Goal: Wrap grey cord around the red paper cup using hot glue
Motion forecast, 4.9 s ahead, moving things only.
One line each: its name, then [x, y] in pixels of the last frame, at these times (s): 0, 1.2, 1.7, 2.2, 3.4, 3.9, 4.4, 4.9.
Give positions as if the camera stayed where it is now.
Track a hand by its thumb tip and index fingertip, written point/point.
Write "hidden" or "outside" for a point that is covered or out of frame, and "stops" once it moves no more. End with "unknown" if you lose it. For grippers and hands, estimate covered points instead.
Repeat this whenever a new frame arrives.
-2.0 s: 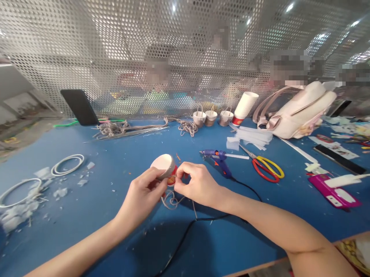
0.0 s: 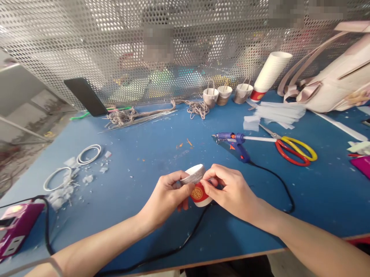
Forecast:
red paper cup: [198, 186] [196, 183] [197, 182] [200, 184] [196, 174] [185, 154] [178, 147] [179, 152]
grey cord: [196, 177] [194, 177] [195, 177] [196, 177] [194, 172] [205, 175] [192, 168] [193, 170]
left hand: [197, 183]/[193, 191] [196, 186]/[193, 193] [195, 186]/[193, 194] [192, 183]/[195, 192] [196, 180]/[194, 183] [183, 163]/[183, 165] [175, 159]/[178, 154] [178, 161]/[178, 161]
right hand: [206, 182]/[208, 188] [206, 178]/[207, 183] [207, 177]/[207, 180] [207, 178]/[199, 171] [205, 174]/[201, 170] [234, 176]/[221, 170] [245, 141]/[240, 138] [221, 153]/[223, 159]

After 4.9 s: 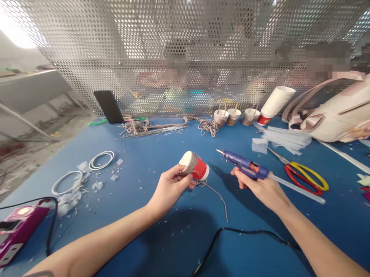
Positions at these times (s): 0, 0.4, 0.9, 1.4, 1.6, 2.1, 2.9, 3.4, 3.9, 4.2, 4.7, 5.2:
red paper cup: [195, 166] [197, 168] [197, 169] [198, 171] [199, 171] [200, 175] [201, 176] [201, 175] [200, 173] [200, 174] [200, 174] [192, 175]
blue hot glue gun: [245, 165] [235, 190] [235, 193] [232, 198] [236, 193] [241, 188] [243, 185] [242, 188] [237, 194] [240, 192] [240, 159] [241, 164]
grey cord: [208, 186] [221, 196] [225, 206] [226, 213] [226, 208] [219, 193] [220, 194] [221, 195] [227, 210] [224, 199] [217, 193] [209, 191]
left hand: [193, 176]/[193, 176] [197, 180]/[196, 181] [198, 181]/[198, 182] [197, 183]/[197, 183] [197, 183]/[198, 182] [195, 185]/[197, 182] [195, 185]/[197, 183] [194, 184]/[196, 182] [196, 185]/[198, 183] [197, 185]/[198, 182] [197, 183]/[198, 179] [190, 182]/[190, 184]
right hand: [236, 172]/[236, 178] [226, 196]/[231, 201] [225, 198]/[230, 201] [225, 201]/[231, 203] [227, 196]/[234, 201] [229, 192]/[243, 204] [234, 188]/[243, 201] [234, 192]/[237, 202] [227, 198]/[240, 210] [230, 195]/[241, 206] [235, 160]/[237, 166] [217, 197]/[218, 200]

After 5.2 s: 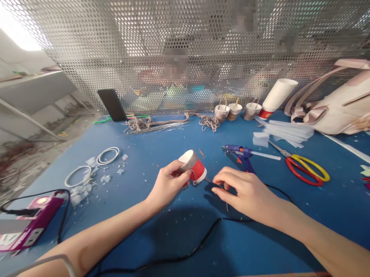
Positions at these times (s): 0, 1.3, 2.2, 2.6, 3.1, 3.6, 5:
red paper cup: [193, 167] [186, 173] [189, 177] [189, 178] [189, 178] [188, 178] [187, 169]
grey cord: [209, 182] [201, 187] [202, 188] [202, 188] [203, 188] [205, 185] [184, 167]
left hand: [191, 174]/[191, 175] [183, 179]/[184, 183] [185, 180]/[185, 184] [186, 179]/[183, 185] [182, 175]/[180, 187] [184, 175]/[180, 185] [185, 180]/[192, 178]
right hand: [216, 186]/[217, 189] [194, 174]/[195, 180] [195, 173]/[199, 178] [195, 174]/[198, 178] [194, 174]/[200, 177] [195, 166]/[193, 165] [194, 169]/[195, 173]

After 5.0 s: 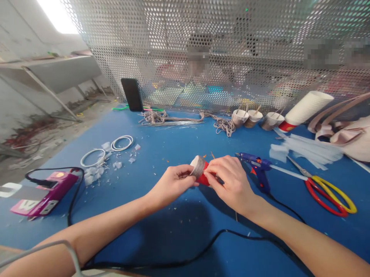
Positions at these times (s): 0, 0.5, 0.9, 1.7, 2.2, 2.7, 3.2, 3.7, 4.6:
red paper cup: [200, 170] [200, 171] [202, 175] [202, 177] [202, 177] [202, 175] [199, 170] [197, 163] [200, 168]
grey cord: [198, 167] [199, 168] [199, 170] [199, 171] [199, 172] [199, 171] [200, 168] [208, 186] [212, 190]
left hand: [197, 180]/[204, 179] [199, 182]/[202, 181] [197, 184]/[201, 185] [197, 184]/[200, 185] [199, 185]/[197, 187] [196, 183]/[200, 183] [198, 182]/[197, 184] [192, 176]/[196, 176] [195, 178]/[196, 181]
right hand: [208, 171]/[208, 176] [210, 174]/[210, 179] [211, 173]/[210, 178] [210, 172]/[210, 176] [209, 172]/[210, 178] [209, 173]/[210, 178] [206, 177]/[207, 181] [241, 200]/[235, 197] [247, 166]/[245, 165]

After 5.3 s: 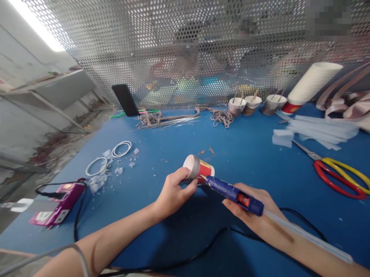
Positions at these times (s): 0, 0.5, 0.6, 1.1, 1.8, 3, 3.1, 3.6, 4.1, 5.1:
red paper cup: [198, 169] [201, 171] [201, 171] [201, 171] [202, 177] [204, 181] stops
blue hot glue gun: [233, 194] [237, 197] [237, 199] [236, 206] [245, 196] [251, 193] [250, 197] [250, 198] [252, 194] [251, 192]
grey cord: [195, 167] [198, 169] [198, 168] [198, 169] [199, 172] [200, 175] stops
left hand: [195, 181]/[196, 183] [197, 181]/[198, 185] [197, 182]/[199, 185] [197, 182]/[200, 184] [195, 185]/[199, 186] [193, 187]/[197, 189] stops
right hand: [225, 201]/[230, 204] [228, 202]/[231, 202] [228, 204]/[233, 205] [228, 205]/[235, 209] [233, 201]/[243, 210] [237, 198]/[252, 209] [236, 200]/[251, 211] [236, 203]/[253, 215] [238, 197]/[251, 209] [238, 196]/[249, 207]

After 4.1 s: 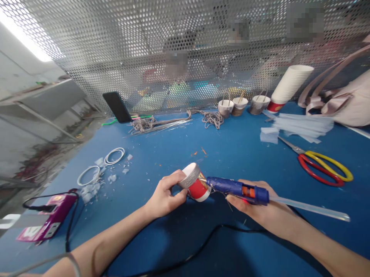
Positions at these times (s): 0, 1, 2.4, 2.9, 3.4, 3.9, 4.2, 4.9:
red paper cup: [195, 182] [195, 181] [196, 178] [194, 176] [178, 162] [175, 164] [172, 164] [185, 185]
blue hot glue gun: [237, 189] [237, 188] [231, 199] [245, 154] [242, 159] stops
grey cord: [192, 177] [192, 176] [193, 175] [211, 190] [200, 188] [181, 187] [196, 199] [180, 177]
left hand: [186, 189]/[190, 190] [187, 189]/[189, 191] [189, 188]/[192, 189] [186, 185]/[190, 183] [172, 174]/[175, 175] [174, 181]/[180, 180] [172, 178]/[177, 179] [178, 187]/[181, 190]
right hand: [227, 194]/[240, 204] [227, 193]/[238, 202] [223, 204]/[239, 213] [237, 157]/[240, 162] [254, 183]/[273, 191] [178, 183]/[180, 177] [183, 187]/[187, 185] [190, 178]/[189, 183]

